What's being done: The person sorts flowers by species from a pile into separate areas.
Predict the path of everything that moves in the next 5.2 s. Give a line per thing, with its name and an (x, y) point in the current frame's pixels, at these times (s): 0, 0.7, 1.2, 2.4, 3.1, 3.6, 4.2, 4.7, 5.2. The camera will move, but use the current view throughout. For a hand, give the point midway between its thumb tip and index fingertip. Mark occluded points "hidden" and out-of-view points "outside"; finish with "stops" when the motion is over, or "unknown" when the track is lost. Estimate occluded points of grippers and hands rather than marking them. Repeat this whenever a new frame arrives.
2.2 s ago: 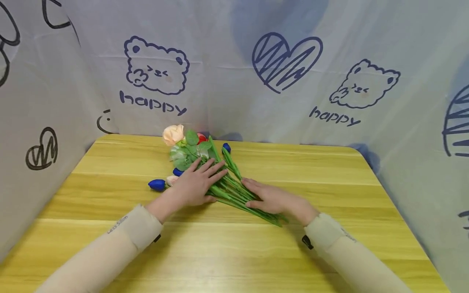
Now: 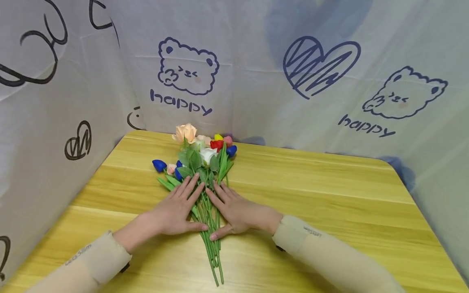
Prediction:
bunch of mixed artificial flowers: (202, 181) (169, 180) (144, 176) (140, 172) (136, 166) stops
blue tulip: (222, 177) (190, 173) (166, 169) (168, 175) (168, 174) (170, 175) (169, 174) (172, 168) (175, 164)
yellow tulip: (218, 138) (192, 160) (169, 157) (171, 162) (174, 167) stops
pink tulip: (223, 163) (194, 165) (172, 162) (172, 167) stops
red rose: (216, 146) (188, 146) (168, 142) (150, 173) stops
left hand: (206, 201) (170, 198) (145, 193) (143, 177) (159, 190) (162, 186) (168, 175) (172, 163) (176, 160)
right hand: (207, 209) (173, 210) (146, 204) (151, 187) (167, 201) (160, 209) (156, 203) (165, 189) (172, 186)

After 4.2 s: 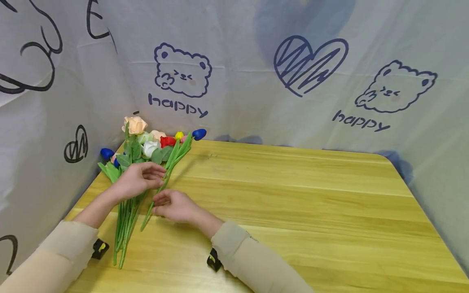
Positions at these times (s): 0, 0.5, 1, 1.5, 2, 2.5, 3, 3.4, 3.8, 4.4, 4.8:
blue tulip: (168, 174) (170, 168) (173, 164) (210, 159) (292, 164) (353, 174) (382, 181) (387, 181) (376, 183) (380, 183) (381, 183)
left hand: (167, 175) (170, 163) (174, 161) (182, 164) (174, 171) (167, 179) (170, 184) stops
right hand: (155, 202) (164, 188) (170, 185) (210, 184) (286, 186) (343, 196) (377, 203) (385, 203) stops

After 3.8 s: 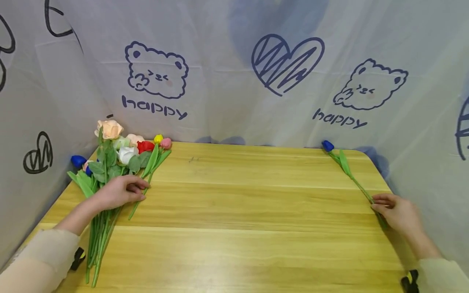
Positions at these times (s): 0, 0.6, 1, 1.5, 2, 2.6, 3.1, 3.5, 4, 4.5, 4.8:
yellow tulip: (148, 175) (148, 175) (149, 176) (149, 175) (153, 170) (170, 161) (186, 157) (191, 157) stops
pink tulip: (151, 175) (151, 175) (151, 175) (151, 175) (157, 170) (165, 157) stops
left hand: (152, 190) (152, 190) (151, 189) (151, 186) (154, 177) (170, 169) (187, 165) (194, 166) (197, 168) (199, 168) (183, 163)
right hand: (364, 198) (365, 200) (364, 200) (363, 199) (355, 188) (282, 176) (224, 183) (198, 189) stops

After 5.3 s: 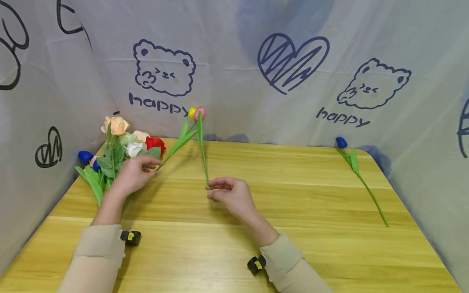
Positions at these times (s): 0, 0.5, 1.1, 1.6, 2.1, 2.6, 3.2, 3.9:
yellow tulip: (202, 150) (206, 148) (217, 151) (231, 151) (267, 151) (316, 155) (351, 174) (353, 176)
pink tulip: (170, 155) (171, 153) (171, 146) (170, 144) (172, 147) stops
right hand: (208, 188) (212, 185) (226, 189) (241, 189) (278, 192) (324, 197) (360, 209) (368, 207)

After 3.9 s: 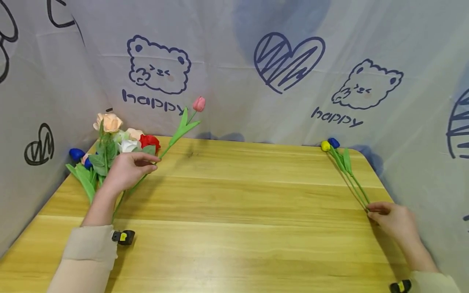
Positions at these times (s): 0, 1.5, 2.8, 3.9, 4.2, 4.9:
yellow tulip: (346, 175) (340, 183) stops
pink tulip: (169, 148) (196, 140) (223, 151) (249, 142) (280, 146) (343, 162)
left hand: (161, 163) (193, 161) (227, 167) (217, 162) (205, 160) (157, 167)
right hand: (360, 206) (291, 175) (225, 189) (254, 183) (281, 186) (339, 196)

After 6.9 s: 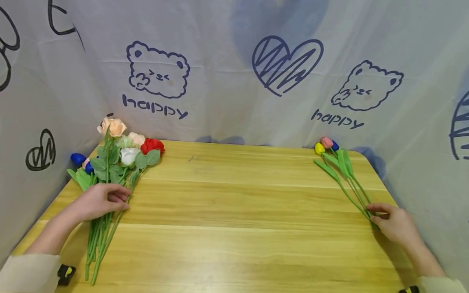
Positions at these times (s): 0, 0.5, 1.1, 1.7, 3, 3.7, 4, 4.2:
red rose: (131, 188) (132, 187) (144, 178) (188, 157) (234, 155) (245, 157) (252, 166) (254, 171)
left hand: (136, 198) (135, 195) (150, 182) (191, 166) (236, 163) (230, 167) (208, 168) (190, 169)
right hand: (360, 208) (359, 206) (347, 190) (297, 178) (235, 192) (245, 191) (254, 197) (260, 200)

